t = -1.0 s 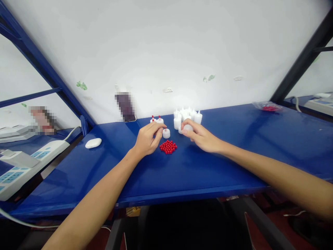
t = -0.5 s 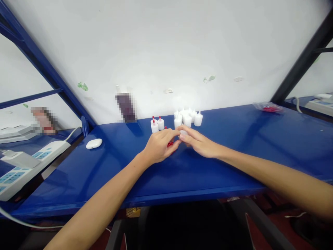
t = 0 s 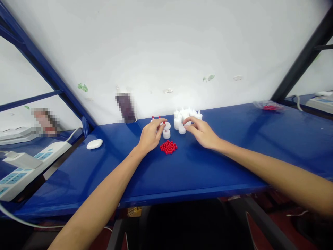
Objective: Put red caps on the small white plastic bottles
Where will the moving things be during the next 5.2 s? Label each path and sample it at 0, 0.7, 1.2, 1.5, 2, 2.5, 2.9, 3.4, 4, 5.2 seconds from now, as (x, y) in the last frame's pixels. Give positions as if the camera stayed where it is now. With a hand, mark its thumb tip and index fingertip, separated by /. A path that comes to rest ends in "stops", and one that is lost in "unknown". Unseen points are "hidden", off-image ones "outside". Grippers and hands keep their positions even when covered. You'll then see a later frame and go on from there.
small white plastic bottle: (166, 132) (166, 131) (162, 128) stops
small white plastic bottle: (182, 129) (182, 129) (182, 130) (183, 131) (186, 132) (186, 130) (185, 130) (186, 134) (186, 138) (185, 135)
left hand: (165, 125)/(167, 122) (162, 128)/(166, 123) (160, 134)/(166, 132) (163, 138)/(166, 143) (173, 146)/(175, 145) (178, 150)/(178, 144) (177, 149)/(177, 146) (175, 138)/(177, 136) (177, 138)/(180, 136) (178, 142)/(182, 139)
right hand: (185, 126)/(184, 127) (186, 133)/(181, 127) (186, 135)/(179, 130) (186, 135)/(180, 130) (184, 135)/(183, 135) (183, 133)/(180, 130) (184, 130)/(181, 130) (182, 133)/(180, 133) (180, 141)/(180, 139) (177, 143)/(180, 139)

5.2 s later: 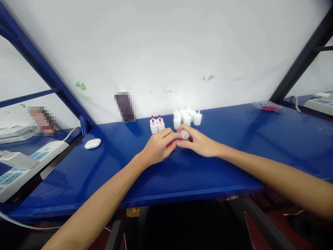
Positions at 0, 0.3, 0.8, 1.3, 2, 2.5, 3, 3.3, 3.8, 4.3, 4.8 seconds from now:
small white plastic bottle: (184, 135) (184, 136) (184, 137) (157, 134) stops
small red cap: hidden hidden hidden hidden hidden hidden (180, 141) (173, 136) (176, 133) (179, 136) (180, 137)
left hand: (177, 142)/(181, 139) (178, 141)/(181, 140) (178, 143)/(182, 141) (158, 133)/(158, 133) (178, 146)/(175, 143) (178, 152)/(177, 149) (179, 144)/(180, 143) (173, 138)/(174, 137) (175, 135)/(177, 132) (178, 138)/(180, 136) (178, 140)/(181, 138)
right hand: (177, 143)/(180, 139) (177, 142)/(180, 140) (177, 140)/(181, 141) (190, 124)/(197, 134) (183, 137)/(186, 133) (182, 137)/(185, 137) (182, 139)/(184, 135) (182, 145)/(182, 135) (178, 141)/(178, 134) (180, 141)/(179, 138) (179, 142)/(179, 138)

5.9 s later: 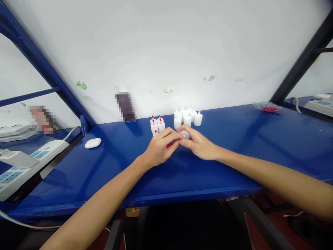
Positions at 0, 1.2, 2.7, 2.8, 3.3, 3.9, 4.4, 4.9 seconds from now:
small white plastic bottle: (184, 135) (154, 126) stops
small white plastic bottle: hidden (195, 119) (190, 128) (189, 129) (184, 136) (186, 141) (186, 143) (173, 132)
small red cap: hidden hidden hidden hidden (172, 133) (179, 138) (179, 141) (168, 133)
left hand: (179, 142)/(184, 140) (154, 127)/(154, 125) (174, 152)/(175, 149) (174, 151)/(175, 150) (173, 134)/(173, 134) (178, 140)/(178, 140) (180, 143)/(175, 149) (163, 129)/(162, 136)
right hand: (178, 140)/(179, 138) (193, 123)/(191, 121) (188, 132)/(187, 131) (187, 134)/(184, 131) (180, 139)/(179, 141) (176, 146)/(181, 144) (180, 146)/(188, 147) (177, 142)/(173, 132)

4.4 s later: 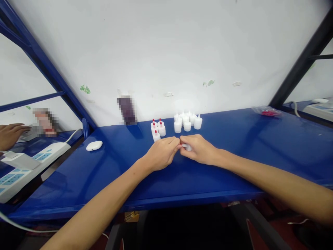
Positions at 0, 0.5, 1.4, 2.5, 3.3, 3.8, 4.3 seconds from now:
small white plastic bottle: (187, 147) (174, 135) (155, 129) hidden hidden hidden hidden
small white plastic bottle: (187, 126) (187, 126) (187, 126) (186, 130) (181, 140) (183, 140) (186, 142)
small red cap: (180, 144) (169, 136) (154, 125) (156, 128) hidden hidden hidden
left hand: (180, 146)/(176, 152) (164, 132)/(163, 139) (155, 127)/(155, 127) (178, 153)/(181, 150) (171, 131)/(174, 126) (179, 138)/(178, 136) (177, 144)/(178, 143)
right hand: (181, 149)/(188, 150) (177, 145)/(174, 135) (187, 129)/(183, 120) (188, 133)/(183, 131) (178, 145)/(175, 141) (178, 145)/(176, 141) (185, 147)/(189, 146)

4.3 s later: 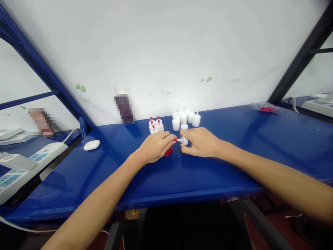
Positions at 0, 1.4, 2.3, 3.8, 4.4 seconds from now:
small white plastic bottle: (184, 140) (163, 134) hidden hidden hidden
small white plastic bottle: (184, 128) (184, 128) (182, 136) (180, 135) (181, 138)
small red cap: (175, 140) (160, 131) hidden hidden hidden
left hand: (175, 142)/(175, 141) (162, 134)/(164, 133) (171, 151)/(172, 149) (174, 139)/(175, 138) (175, 138)/(175, 137)
right hand: (182, 145)/(186, 144) (186, 133)/(181, 127) (181, 143)/(173, 138) (179, 141)/(176, 136) (178, 143)/(174, 137)

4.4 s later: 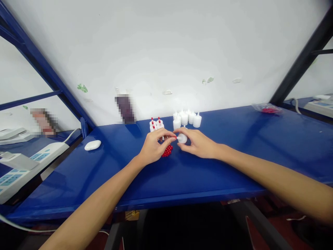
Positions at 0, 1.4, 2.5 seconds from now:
small white plastic bottle: (182, 139) (175, 126) (161, 128)
small white plastic bottle: (184, 120) hidden (185, 129)
small red cap: (176, 138) hidden (159, 125)
left hand: (176, 138)/(176, 138) (166, 128)/(165, 131) (162, 130)/(160, 129)
right hand: (179, 144)/(175, 137) (173, 134)/(170, 120) (186, 135)/(182, 131)

